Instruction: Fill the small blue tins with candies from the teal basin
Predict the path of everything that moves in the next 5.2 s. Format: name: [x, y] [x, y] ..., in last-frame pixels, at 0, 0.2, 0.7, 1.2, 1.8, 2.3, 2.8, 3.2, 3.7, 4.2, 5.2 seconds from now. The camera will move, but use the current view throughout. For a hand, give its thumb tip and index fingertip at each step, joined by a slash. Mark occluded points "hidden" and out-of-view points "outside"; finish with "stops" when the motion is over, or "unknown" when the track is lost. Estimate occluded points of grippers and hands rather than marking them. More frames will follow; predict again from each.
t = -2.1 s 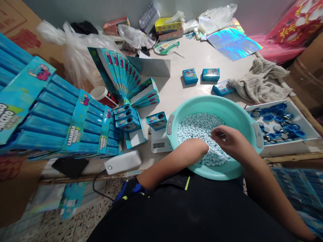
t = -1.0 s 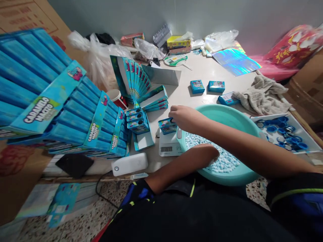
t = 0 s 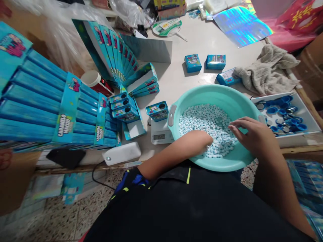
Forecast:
small blue candy tin: [157, 112] [157, 112] [141, 117] [131, 120] [127, 119] stops
small blue candy tin: [193, 63] [193, 63] [193, 63] [193, 63] [193, 63] [201, 62] [198, 67] [205, 95] [201, 97] [204, 106] [209, 113]
left hand: [206, 147]/[205, 148] [201, 125]/[199, 123] [148, 108]/[142, 109] [137, 113]/[131, 108] [184, 68]/[182, 64] [201, 67]/[194, 55] [206, 85]/[198, 70] [202, 105]/[199, 91] [203, 107]/[200, 93] [202, 115]/[204, 104] [210, 122]/[216, 111]
right hand: [232, 127]/[230, 129] [230, 127]/[230, 128] [232, 127]/[229, 127] [233, 126]/[230, 127] [223, 126]/[224, 125] [220, 127]/[224, 121] [199, 132]/[206, 110] [189, 146]/[184, 131] [195, 152]/[193, 143] [216, 112]/[217, 112] [236, 86]/[225, 94]

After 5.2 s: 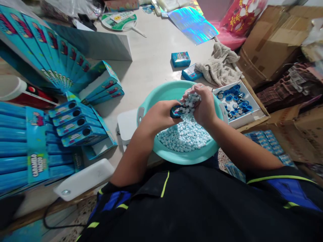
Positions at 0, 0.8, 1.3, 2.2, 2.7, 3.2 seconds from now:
small blue candy tin: [178, 112] [178, 107] [172, 104] [174, 107] [175, 108] [170, 102]
left hand: [181, 121]/[185, 109] [181, 116]/[183, 100] [177, 111]/[174, 101] [179, 114]/[177, 103] [179, 115]/[177, 104] [173, 109]/[167, 99]
right hand: [194, 83]/[188, 92] [194, 92]/[189, 97] [179, 103]/[178, 101] [184, 103]/[178, 106] [182, 109]/[179, 108] [185, 134]/[190, 123]

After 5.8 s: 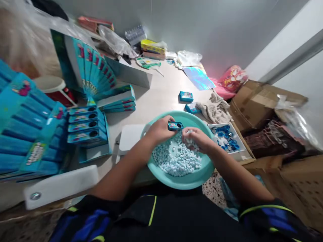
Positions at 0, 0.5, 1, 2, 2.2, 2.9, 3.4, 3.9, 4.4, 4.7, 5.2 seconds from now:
small blue candy tin: [175, 126] [179, 133] [179, 130] [179, 131] [180, 129] [169, 117] [172, 120] [175, 128] [182, 134] [179, 130] [179, 129]
left hand: [174, 132]/[174, 124] [179, 139]/[182, 130] [182, 137]/[182, 126] [182, 137]/[183, 126] [181, 135]/[182, 125] [173, 122]/[169, 112] [175, 125]/[171, 116] [174, 133]/[175, 123] [183, 142]/[185, 131] [179, 135]/[181, 123] [179, 136]/[179, 126]
right hand: [183, 135]/[184, 135] [195, 116]/[193, 114] [195, 118]/[188, 119] [187, 129]/[184, 132] [187, 127]/[184, 125] [173, 155]/[181, 138] [162, 170]/[167, 162] [173, 142]/[175, 146] [205, 122]/[195, 125] [181, 134]/[176, 125] [187, 132]/[182, 127]

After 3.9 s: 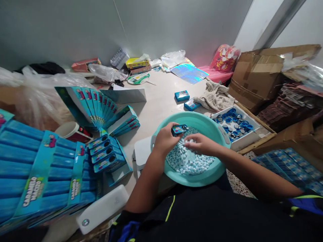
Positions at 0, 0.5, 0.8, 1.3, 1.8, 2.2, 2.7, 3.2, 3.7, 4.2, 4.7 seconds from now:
small blue candy tin: [179, 130] [187, 135] [183, 132] [183, 131] [179, 126] [155, 125] [142, 145] [142, 147] [142, 147] [141, 150] [141, 150]
left hand: [181, 135]/[179, 126] [191, 142]/[190, 130] [185, 136]/[184, 124] [186, 137]/[183, 127] [183, 132]/[177, 123] [157, 125]/[145, 117] [142, 144]/[132, 133] [111, 149]/[115, 139] [114, 150]/[121, 140] [140, 150]/[131, 135] [101, 158]/[115, 140]
right hand: [181, 145]/[185, 148] [204, 117]/[196, 123] [186, 135]/[179, 128] [192, 130]/[186, 127] [194, 130]/[190, 124] [189, 155]/[185, 149] [199, 172]/[187, 160] [197, 164]/[194, 166] [195, 155]/[194, 157] [206, 151]/[206, 152] [193, 143]/[193, 145]

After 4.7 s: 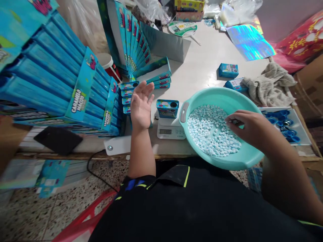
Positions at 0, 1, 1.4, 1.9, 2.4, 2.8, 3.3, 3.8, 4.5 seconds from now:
small blue candy tin: [168, 108] [168, 108] [168, 108] [168, 108] [191, 96] [206, 100] [208, 103] [207, 107] [212, 115]
left hand: [133, 95]/[147, 84] [118, 93]/[131, 90] [120, 92]/[125, 88] [156, 100]/[148, 86] [203, 104]/[188, 88] [214, 106]/[205, 95] [216, 110]/[208, 98] [212, 113]/[208, 102] [213, 120]/[214, 110]
right hand: [228, 123]/[224, 125] [177, 104]/[170, 108] [194, 117]/[194, 107] [204, 149]/[190, 140] [201, 149]/[200, 150] [214, 149]/[215, 148] [202, 149]/[212, 130] [207, 148]/[205, 142] [242, 85]/[238, 91]

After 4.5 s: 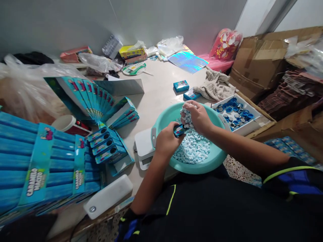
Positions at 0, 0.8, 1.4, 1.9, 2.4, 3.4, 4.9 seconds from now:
small blue candy tin: [180, 130] [182, 131] [175, 129] [176, 126] [177, 125] [142, 138] [150, 133]
left hand: [184, 134]/[181, 126] [187, 133]/[183, 123] [181, 131]/[179, 123] [181, 130]/[175, 121] [182, 129]/[176, 120] [136, 137]/[125, 123] [151, 137]/[153, 126]
right hand: [184, 104]/[186, 107] [186, 105]/[191, 109] [178, 129]/[174, 125] [186, 120]/[182, 118] [189, 119]/[182, 119] [191, 159]/[183, 151] [191, 137]/[186, 140]

